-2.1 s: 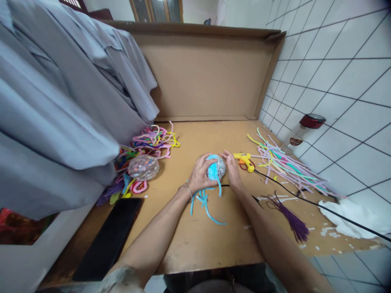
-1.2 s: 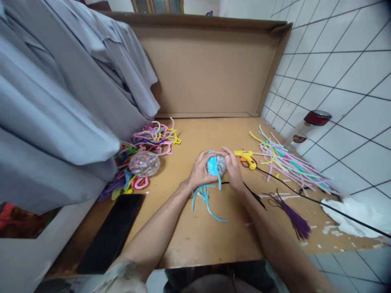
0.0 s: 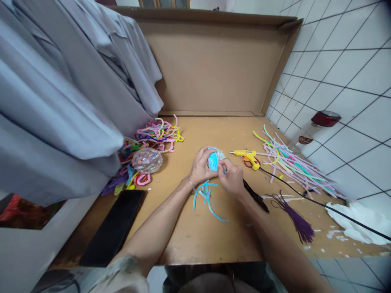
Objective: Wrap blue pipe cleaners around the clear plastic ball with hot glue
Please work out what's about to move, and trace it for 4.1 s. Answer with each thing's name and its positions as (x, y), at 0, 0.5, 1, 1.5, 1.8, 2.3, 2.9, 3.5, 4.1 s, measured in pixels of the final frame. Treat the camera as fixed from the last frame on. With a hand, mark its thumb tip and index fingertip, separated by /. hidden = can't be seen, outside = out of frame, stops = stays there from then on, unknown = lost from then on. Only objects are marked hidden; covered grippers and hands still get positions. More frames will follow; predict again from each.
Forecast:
blue pipe cleaner: (222, 168) (222, 169) (223, 183) (224, 182) (227, 183) (224, 185) (225, 178) (224, 168) (230, 162)
left hand: (219, 169)/(216, 152) (219, 170)/(215, 152) (219, 178)/(223, 162) (220, 178)/(222, 161) (222, 179)/(223, 159) (222, 180)/(223, 161) (221, 179)/(221, 157) (219, 172)/(218, 153) (222, 175)/(221, 155)
right hand: (220, 165)/(217, 168) (219, 167)/(216, 169) (232, 153)/(220, 154) (226, 157)/(212, 158) (231, 154)/(219, 151) unknown

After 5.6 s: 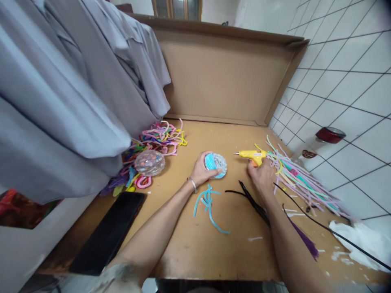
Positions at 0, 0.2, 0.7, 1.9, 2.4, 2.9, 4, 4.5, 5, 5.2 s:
yellow hot glue gun: (254, 156) (251, 155) (246, 165) (250, 168) (246, 166) (249, 154) (244, 156) stops
blue pipe cleaner: (214, 162) (214, 162) (223, 170) (218, 162) (215, 159) (214, 156) (217, 161) stops
left hand: (220, 171)/(212, 154) (220, 170)/(212, 155) (223, 181)/(222, 160) (224, 180)/(221, 160) (223, 178)/(218, 159) (223, 177)/(217, 158) (225, 180)/(220, 160) stops
right hand: (252, 162)/(260, 162) (249, 163)/(257, 160) (244, 168)/(253, 167) (235, 157)/(236, 151) (245, 169)/(254, 169) (249, 160)/(254, 158) (247, 163)/(249, 162) stops

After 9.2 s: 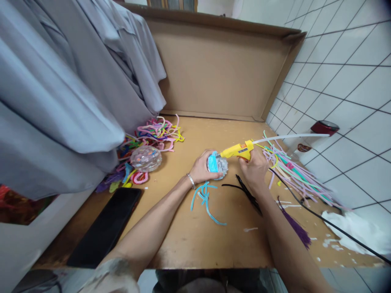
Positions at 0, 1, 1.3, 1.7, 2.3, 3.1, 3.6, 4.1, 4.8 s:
yellow hot glue gun: (239, 150) (243, 158) (253, 164) stops
blue pipe cleaner: (214, 155) (215, 159) (219, 162) (222, 164) (223, 167) (220, 165) (220, 165) (220, 165) (224, 169)
left hand: (221, 174)/(218, 155) (221, 177)/(220, 157) (221, 177)/(221, 157) stops
right hand: (243, 157)/(244, 158) (239, 156)/(240, 152) (223, 162)/(219, 154) (225, 163)/(218, 161) (228, 163)/(220, 163) (225, 165)/(221, 169) (222, 168)/(218, 170) (221, 165)/(220, 152) (222, 163)/(217, 162)

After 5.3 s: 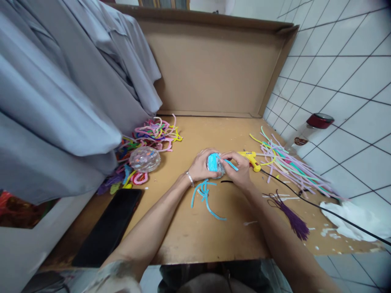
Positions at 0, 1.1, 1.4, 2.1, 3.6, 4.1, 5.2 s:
blue pipe cleaner: (231, 164) (230, 167) (230, 166) (230, 166) (229, 166) (214, 168) (218, 167)
right hand: (222, 161)/(221, 161) (222, 162)/(221, 164) (222, 161)/(222, 164) (222, 161)/(222, 163) (221, 161)/(221, 164) (227, 160)/(220, 159) (227, 155)/(221, 151)

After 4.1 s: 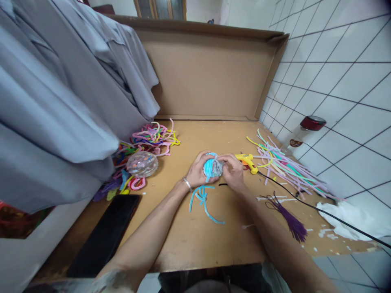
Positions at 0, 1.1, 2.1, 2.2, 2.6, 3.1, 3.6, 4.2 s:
blue pipe cleaner: (211, 171) (215, 170) (216, 169) (215, 170) (215, 169) (214, 169) (215, 168) (214, 163)
right hand: (224, 164)/(217, 163) (224, 158)/(218, 154) (222, 158)/(217, 156) (221, 158)/(216, 157) (221, 158)/(214, 158) (221, 158)/(215, 157) (226, 156)/(224, 160) (214, 166)/(213, 167)

